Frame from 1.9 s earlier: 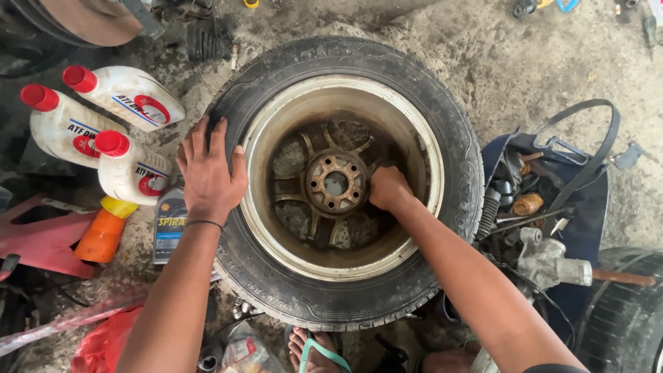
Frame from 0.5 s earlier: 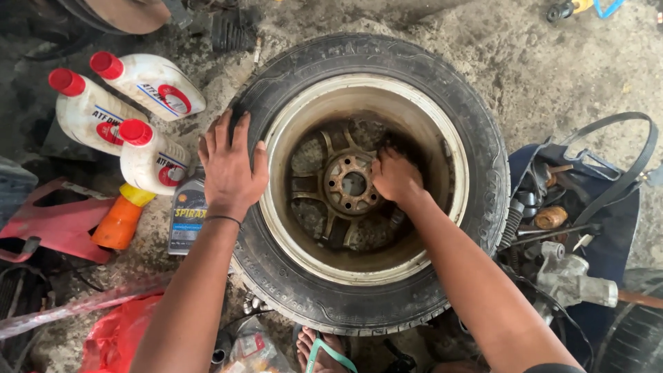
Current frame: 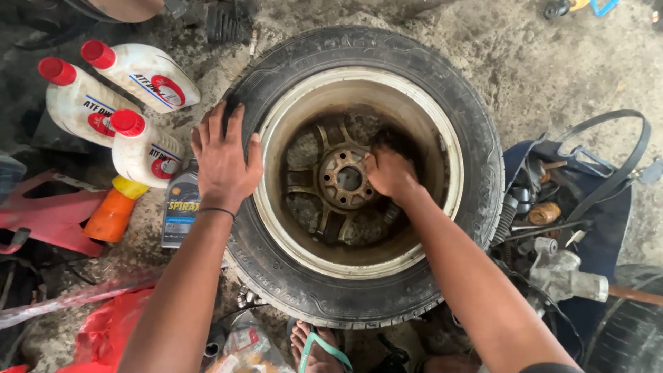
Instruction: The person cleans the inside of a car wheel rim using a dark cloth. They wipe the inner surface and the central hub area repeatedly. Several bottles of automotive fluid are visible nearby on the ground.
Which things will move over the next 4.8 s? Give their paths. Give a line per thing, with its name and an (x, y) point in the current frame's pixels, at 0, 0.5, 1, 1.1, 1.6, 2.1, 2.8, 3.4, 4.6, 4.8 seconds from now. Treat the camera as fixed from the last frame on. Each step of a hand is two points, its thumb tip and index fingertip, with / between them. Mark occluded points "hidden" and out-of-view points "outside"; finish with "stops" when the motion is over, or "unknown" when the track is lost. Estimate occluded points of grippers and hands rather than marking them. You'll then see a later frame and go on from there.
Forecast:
small dark cloth: (387, 143) (388, 149) (388, 154) (387, 154) (385, 155) (393, 153) (401, 156) (399, 153) (350, 140) (354, 120)
left hand: (254, 137)/(241, 106) (255, 138)/(242, 108) (255, 137)/(243, 106) (256, 137)/(244, 106) (255, 136)/(243, 106) (255, 136)/(244, 106) (255, 137)/(244, 107) (256, 138)/(243, 107) (364, 139)/(353, 140) (362, 112)/(352, 119)
right hand: (363, 153)/(371, 158) (371, 146)/(365, 165) (371, 160)/(375, 173) (369, 158)/(370, 169) (363, 154)/(380, 160) (371, 146)/(379, 161) (389, 156)/(394, 168) (390, 179)/(390, 164) (406, 181)/(412, 162) (416, 210)/(417, 196)

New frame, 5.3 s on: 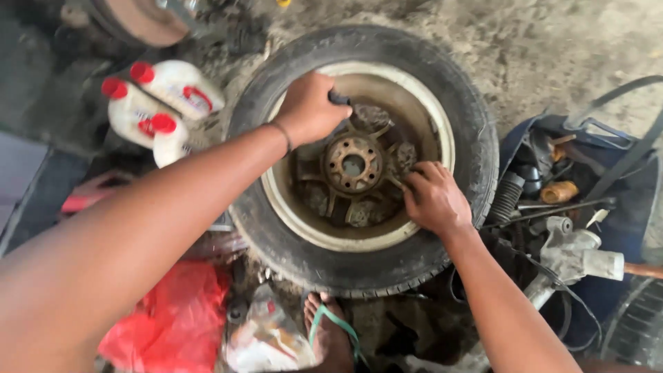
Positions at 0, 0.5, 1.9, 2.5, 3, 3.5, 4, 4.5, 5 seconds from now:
small dark cloth: (339, 107) (329, 122) (333, 115) (403, 131) (398, 129) (389, 117) (387, 126) (407, 141) hidden
left hand: (344, 106)/(333, 112) (340, 118)/(332, 125) (321, 112)/(333, 109) (404, 129)/(410, 140) (400, 127)/(409, 138) (389, 118)/(401, 123) (384, 128)/(393, 141) (411, 142)/(415, 144) (412, 157)/(417, 166)

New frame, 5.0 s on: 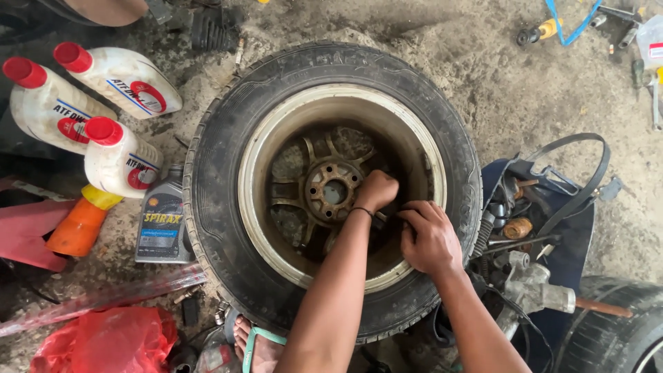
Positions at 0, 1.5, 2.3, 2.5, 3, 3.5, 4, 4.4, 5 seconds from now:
small dark cloth: hidden (324, 130) (306, 141) (301, 141) (305, 134) (343, 130) (314, 116) (334, 132) (333, 133)
left hand: (392, 185)/(394, 194) (308, 127)/(306, 136) (293, 141)/(303, 145) (295, 139)/(296, 145) (302, 135)/(297, 135) (353, 138)/(359, 141) (314, 120)/(313, 117) (345, 159)/(340, 140) (343, 159)/(339, 143)

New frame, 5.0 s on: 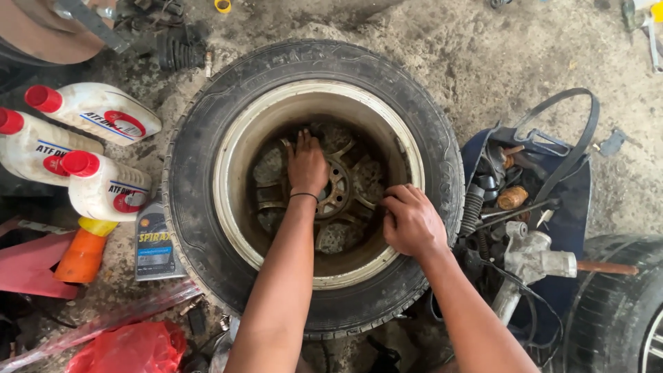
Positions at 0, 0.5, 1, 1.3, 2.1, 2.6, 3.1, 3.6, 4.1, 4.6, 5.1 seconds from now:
small dark cloth: (306, 133) (303, 138) (297, 139) (297, 134) (289, 134) (275, 146) (322, 148) (326, 154) (291, 165) (284, 153) (311, 143)
left hand: (319, 156)/(314, 141) (318, 154)/(313, 160) (319, 154)/(304, 145) (319, 158)/(306, 142) (308, 147)/(300, 141) (292, 169)/(288, 170) (339, 169)/(338, 170) (339, 156)/(336, 153) (306, 181)/(296, 178) (291, 163)/(286, 160) (328, 167)/(326, 152)

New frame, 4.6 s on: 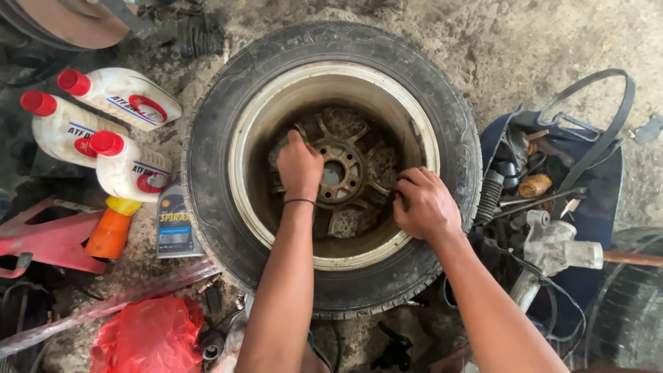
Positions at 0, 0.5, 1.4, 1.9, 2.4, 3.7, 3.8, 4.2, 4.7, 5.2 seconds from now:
small dark cloth: (298, 137) (326, 128) (311, 125) (339, 130) (375, 169) (364, 165) (366, 159) (370, 137) (348, 144) (357, 146)
left hand: (305, 147)/(301, 144) (343, 152)/(341, 138) (319, 126)/(317, 123) (345, 155)/(351, 143) (374, 178)/(374, 169) (276, 189)/(262, 174) (281, 197)/(267, 181) (283, 193)/(267, 184) stops
right hand: (396, 196)/(399, 195) (397, 197)/(398, 194) (396, 195)/(398, 194) (396, 195)/(397, 194) (399, 194)/(397, 189) (360, 165)/(364, 150) (363, 160)/(367, 143) (372, 143)/(372, 124) (340, 147)/(340, 142) (356, 165)/(351, 150)

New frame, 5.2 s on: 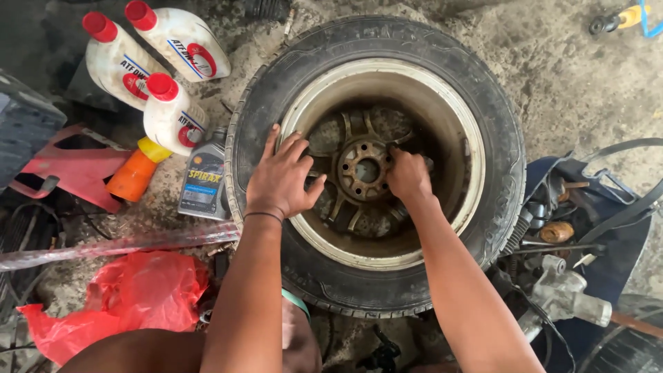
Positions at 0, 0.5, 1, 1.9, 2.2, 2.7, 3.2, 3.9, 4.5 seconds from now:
small dark cloth: (400, 151) (396, 190) (369, 196) (372, 188) (353, 188) (353, 193) (353, 178) (347, 178) (361, 179)
right hand: (395, 170)/(392, 154) (398, 201)/(397, 194) (371, 212)/(370, 193) (371, 197)/(371, 188) (355, 195)/(351, 186) (345, 199)/(350, 176) (348, 211)/(344, 179) (341, 214)/(339, 187) (355, 214)/(348, 176)

